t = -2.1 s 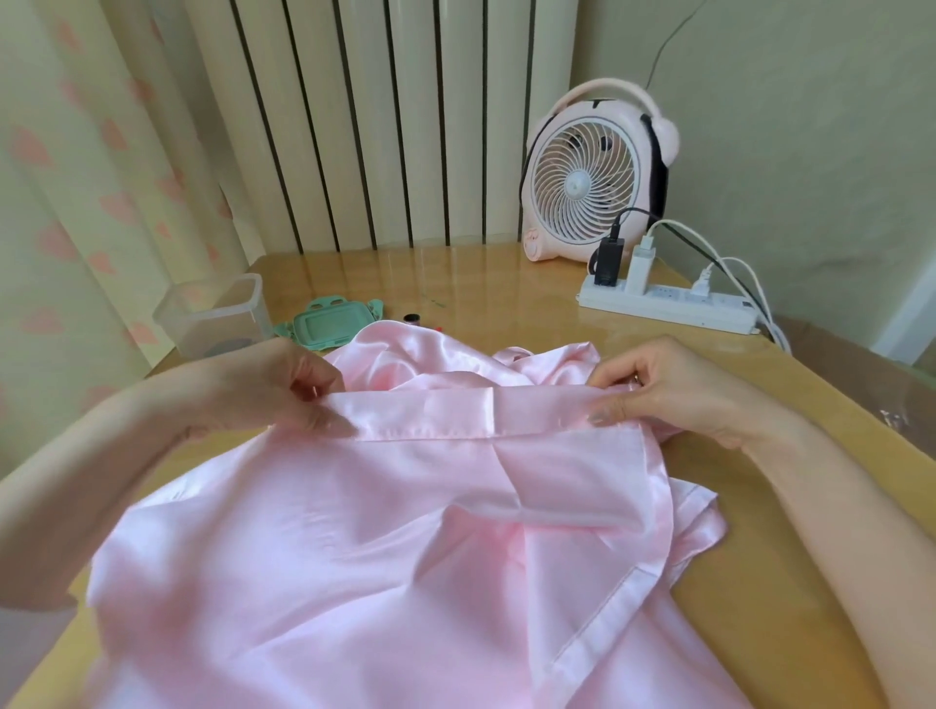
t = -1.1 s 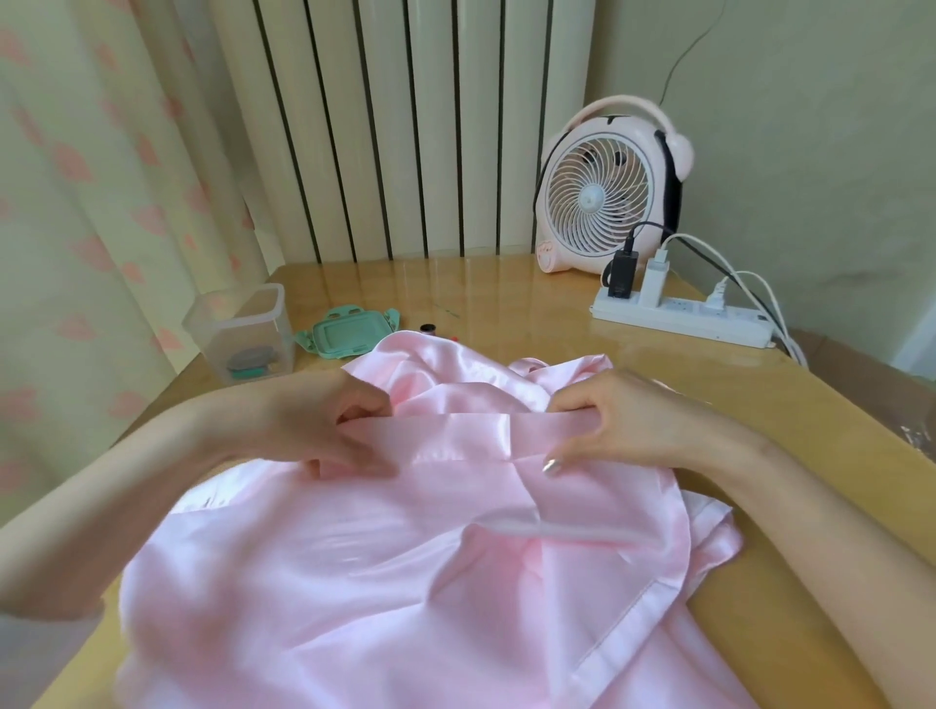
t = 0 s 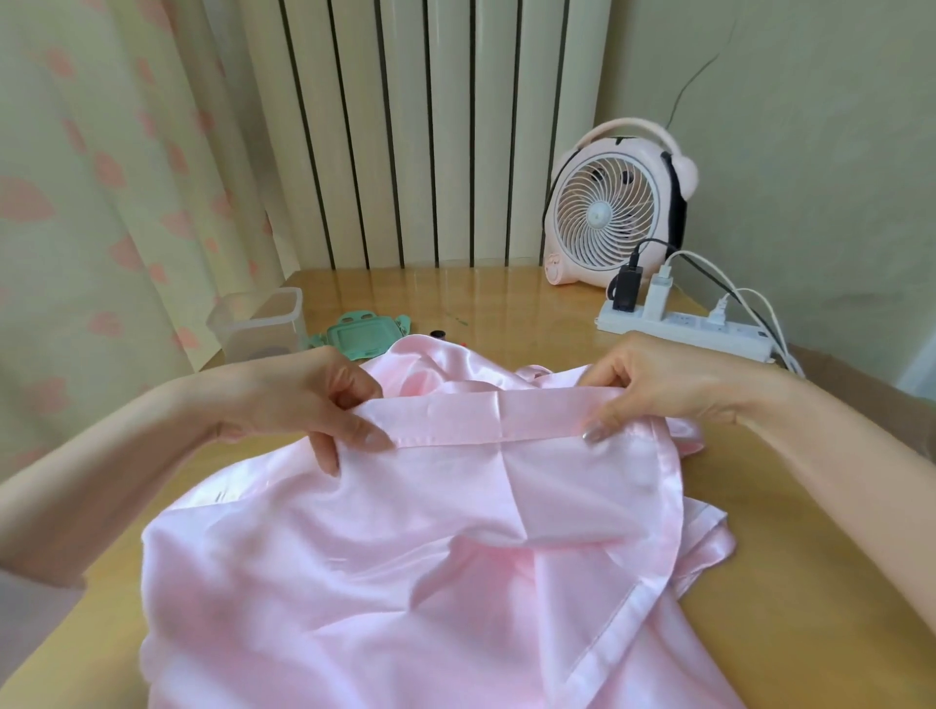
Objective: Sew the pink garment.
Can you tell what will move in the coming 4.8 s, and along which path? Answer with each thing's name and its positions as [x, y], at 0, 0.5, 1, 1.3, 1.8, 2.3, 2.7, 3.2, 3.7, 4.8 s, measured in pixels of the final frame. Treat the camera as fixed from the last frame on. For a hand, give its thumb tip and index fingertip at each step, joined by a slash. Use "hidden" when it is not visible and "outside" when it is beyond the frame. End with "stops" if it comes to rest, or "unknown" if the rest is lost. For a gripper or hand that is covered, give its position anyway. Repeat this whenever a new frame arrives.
pink satin garment: [446, 538] [440, 537] [433, 536] [437, 528] [443, 524] [473, 517] [486, 516] [503, 493] stops
threaded sewing needle: hidden hidden hidden hidden hidden hidden hidden hidden [691, 399] [624, 338]

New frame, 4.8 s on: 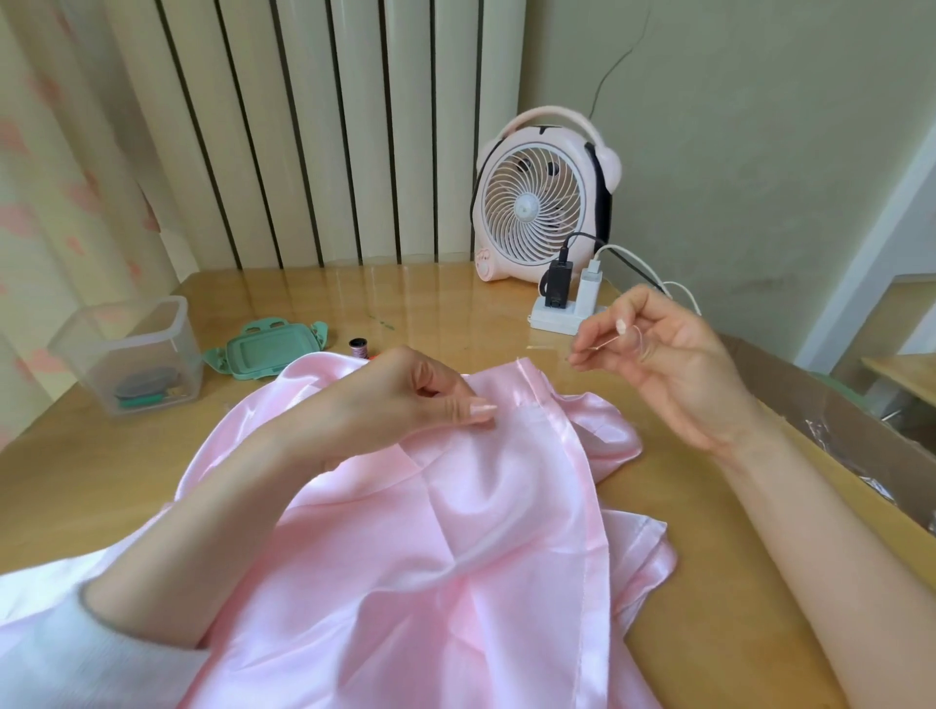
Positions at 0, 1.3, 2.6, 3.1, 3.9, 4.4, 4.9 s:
pink satin garment: [424, 553] [419, 558] [436, 542] [440, 535] [444, 518] stops
threaded sewing needle: [556, 349] [516, 390] [534, 415] [540, 408] [540, 411] [539, 418] [517, 426]
left hand: [496, 412]/[501, 424] [496, 410]/[503, 409] [509, 463]/[513, 413] [511, 460]/[519, 403] [515, 454]/[524, 394] [518, 460]/[529, 395] [517, 467]/[525, 415]
right hand: [616, 326]/[617, 330] [533, 385]/[525, 383] [564, 420]/[561, 419] [573, 412]/[570, 417] [564, 413]/[573, 417] [564, 420]/[570, 422] [508, 434]/[547, 441]

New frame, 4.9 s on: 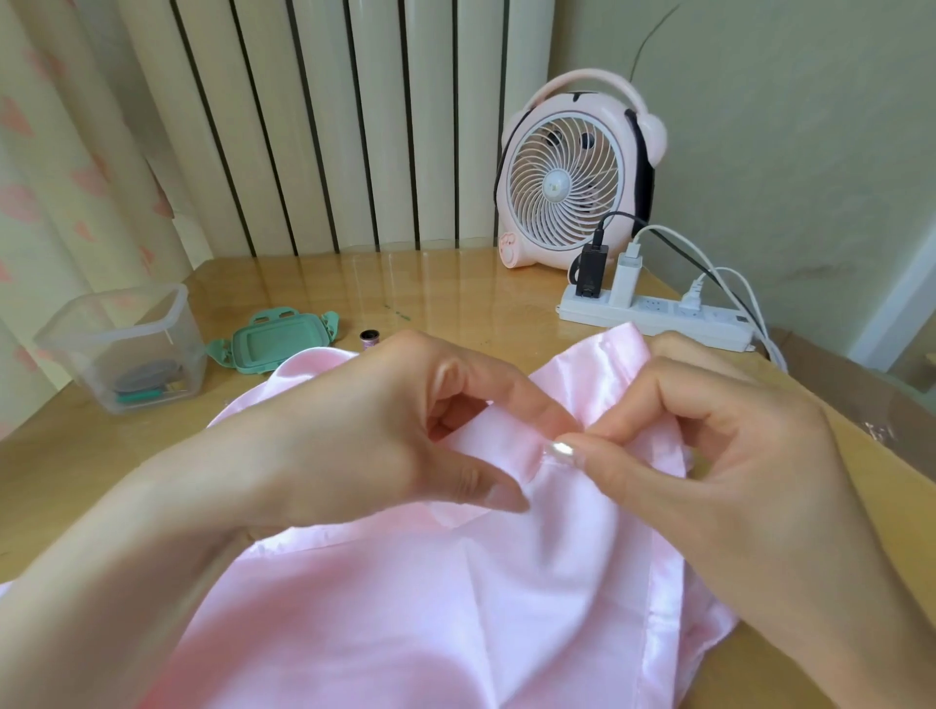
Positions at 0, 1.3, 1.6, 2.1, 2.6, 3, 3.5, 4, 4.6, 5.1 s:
threaded sewing needle: [551, 452] [562, 450] [562, 448] [564, 440] [565, 438] [561, 438] [568, 448] [572, 439] [570, 451] [573, 450]
left hand: [551, 506]/[560, 433] [526, 507]/[525, 469] [555, 507]/[567, 464] [577, 487]/[566, 449] [523, 488]/[535, 436] [507, 470]/[490, 453] [523, 481]/[499, 455] [520, 466]/[501, 441] [516, 475]/[506, 446] [519, 479]/[517, 442]
right hand: [539, 462]/[591, 474] [575, 471]/[613, 450] [576, 459]/[617, 449] [565, 474]/[625, 450] [581, 508]/[633, 453] [584, 469]/[641, 452] [594, 500]/[635, 464] [604, 464]/[640, 456] [614, 476]/[632, 457] [630, 465]/[646, 457]

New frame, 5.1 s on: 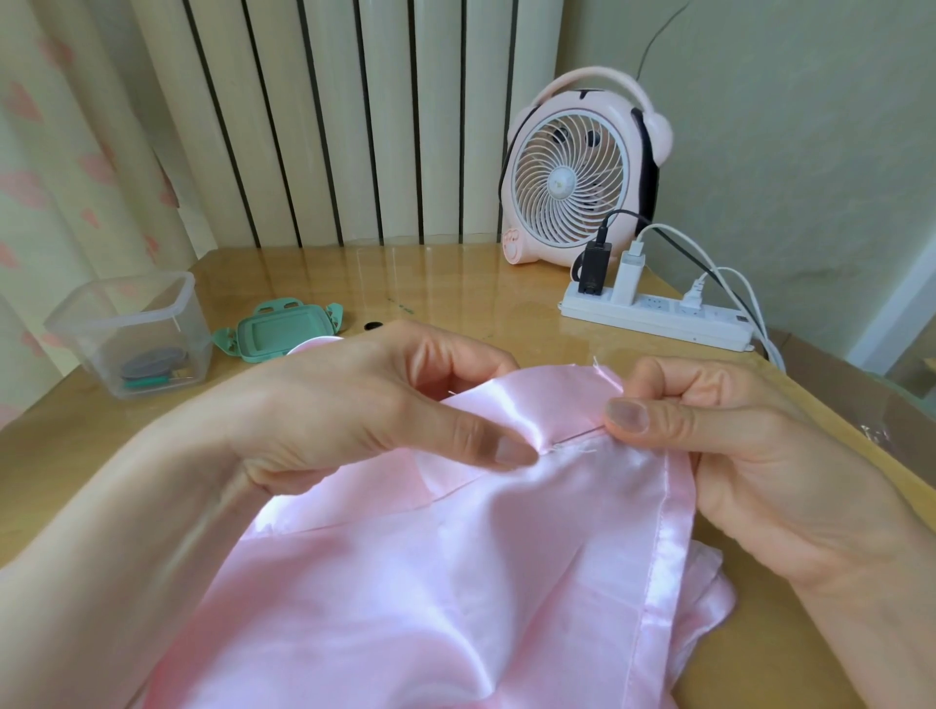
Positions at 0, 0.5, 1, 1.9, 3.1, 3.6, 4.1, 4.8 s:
threaded sewing needle: [578, 436] [581, 438] [584, 438] [579, 447] [587, 449] [588, 445] [559, 439] [564, 440]
left hand: [524, 465]/[522, 430] [521, 464]/[524, 434] [529, 461]/[549, 424] [528, 472]/[524, 448] [537, 470]/[506, 459] [543, 464]/[506, 456] [529, 475]/[518, 468] [537, 473]/[528, 457]
right hand: [633, 449]/[647, 444] [643, 451]/[662, 442] [645, 445]/[664, 441] [626, 466]/[656, 445] [634, 462]/[663, 446] [647, 457]/[674, 438] [567, 444]/[610, 431] [576, 481]/[609, 450]

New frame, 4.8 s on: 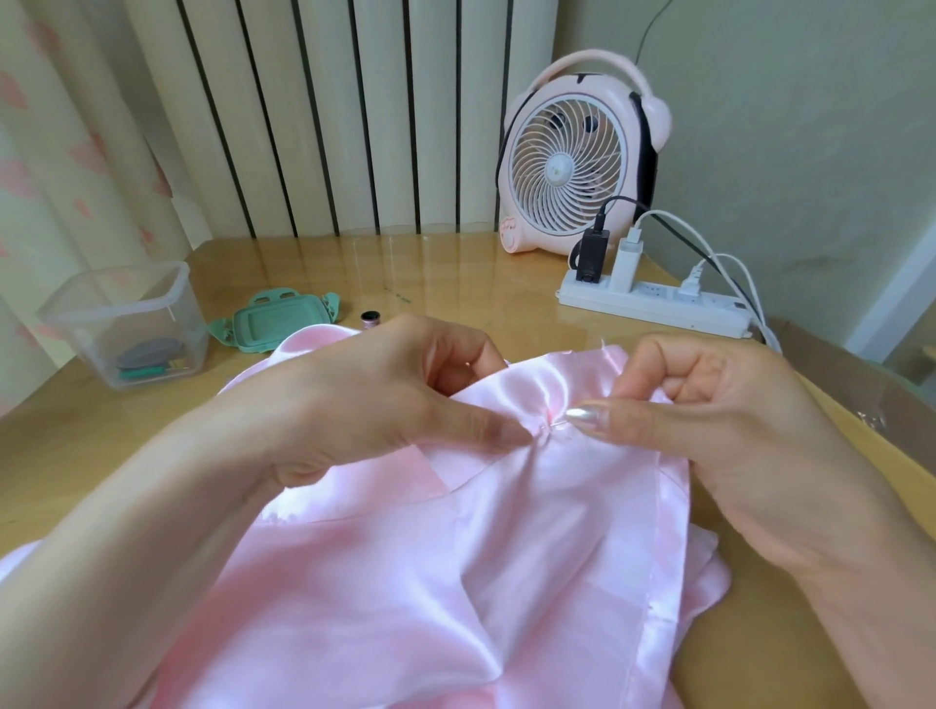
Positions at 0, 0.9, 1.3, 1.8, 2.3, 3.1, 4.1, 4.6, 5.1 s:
threaded sewing needle: [559, 422] [580, 425] [582, 431] [579, 438] [576, 440] [580, 436] [551, 422] [564, 423] [588, 422]
left hand: [532, 457]/[523, 441] [526, 456]/[518, 436] [535, 462]/[533, 442] [547, 470]/[523, 451] [518, 486]/[537, 456] [554, 445]/[513, 444] [540, 436]/[524, 457] [548, 457]/[522, 451] [546, 455]/[530, 455]
right hand: [570, 462]/[604, 433] [629, 431]/[675, 426] [608, 473]/[665, 427] [597, 427]/[664, 432] [581, 472]/[650, 430] [606, 468]/[667, 433] [533, 428]/[604, 432] [584, 446]/[623, 431] [615, 419]/[668, 421]

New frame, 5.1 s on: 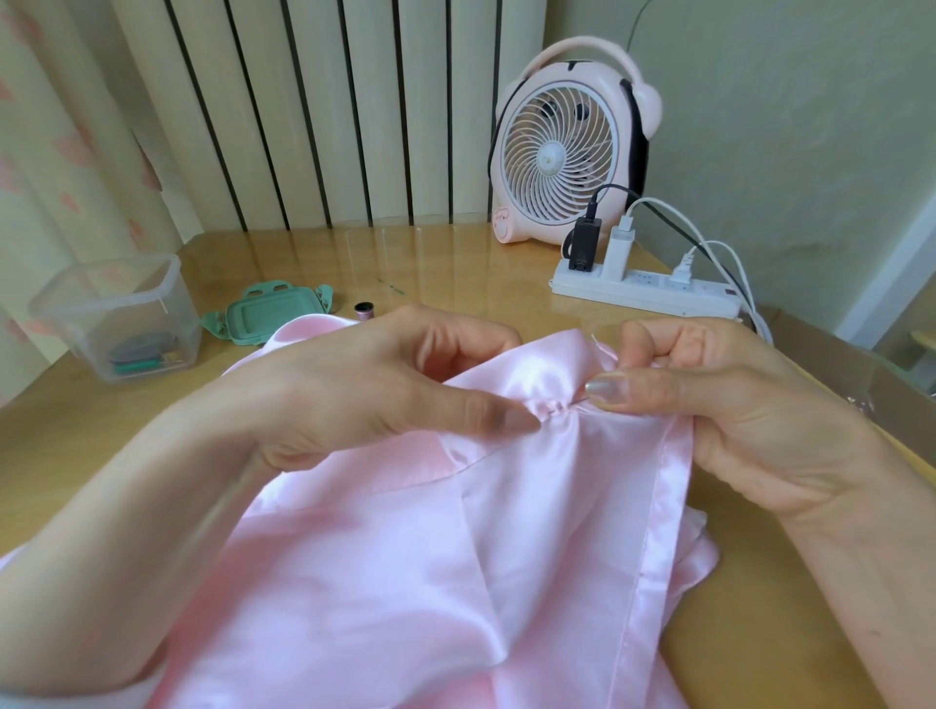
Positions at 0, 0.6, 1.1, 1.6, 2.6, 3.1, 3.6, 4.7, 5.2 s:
threaded sewing needle: [576, 402] [582, 405] [583, 412] [580, 412] [581, 413] [540, 420] [548, 405] [585, 398] [587, 404]
left hand: [535, 435]/[520, 436] [536, 432]/[535, 418] [527, 432]/[501, 426] [533, 431]/[509, 425] [536, 442]/[515, 441] [538, 438]/[487, 442] [530, 419]/[498, 433] [542, 424]/[536, 413] [533, 428]/[537, 421]
right hand: [602, 400]/[653, 399] [596, 449]/[663, 408] [620, 411]/[666, 408] [616, 410]/[659, 408] [618, 445]/[661, 406] [549, 415]/[595, 415] [549, 408]/[585, 405] [608, 454]/[663, 398] [610, 445]/[664, 397]

